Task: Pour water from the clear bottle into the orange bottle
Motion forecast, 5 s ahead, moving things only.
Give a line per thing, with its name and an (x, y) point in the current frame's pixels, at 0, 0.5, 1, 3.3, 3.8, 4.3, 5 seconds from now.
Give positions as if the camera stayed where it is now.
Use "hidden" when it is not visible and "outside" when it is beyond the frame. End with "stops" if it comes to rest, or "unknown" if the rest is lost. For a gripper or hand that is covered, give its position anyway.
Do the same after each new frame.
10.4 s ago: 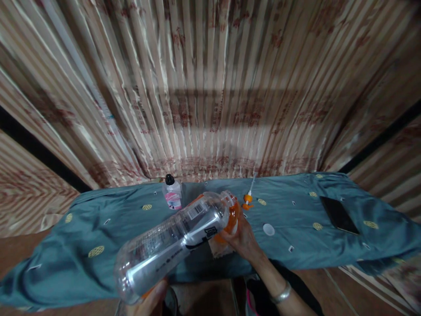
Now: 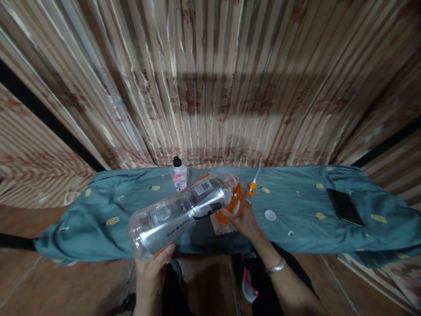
large clear plastic bottle: hidden (184, 211) (183, 209) (180, 203) stops

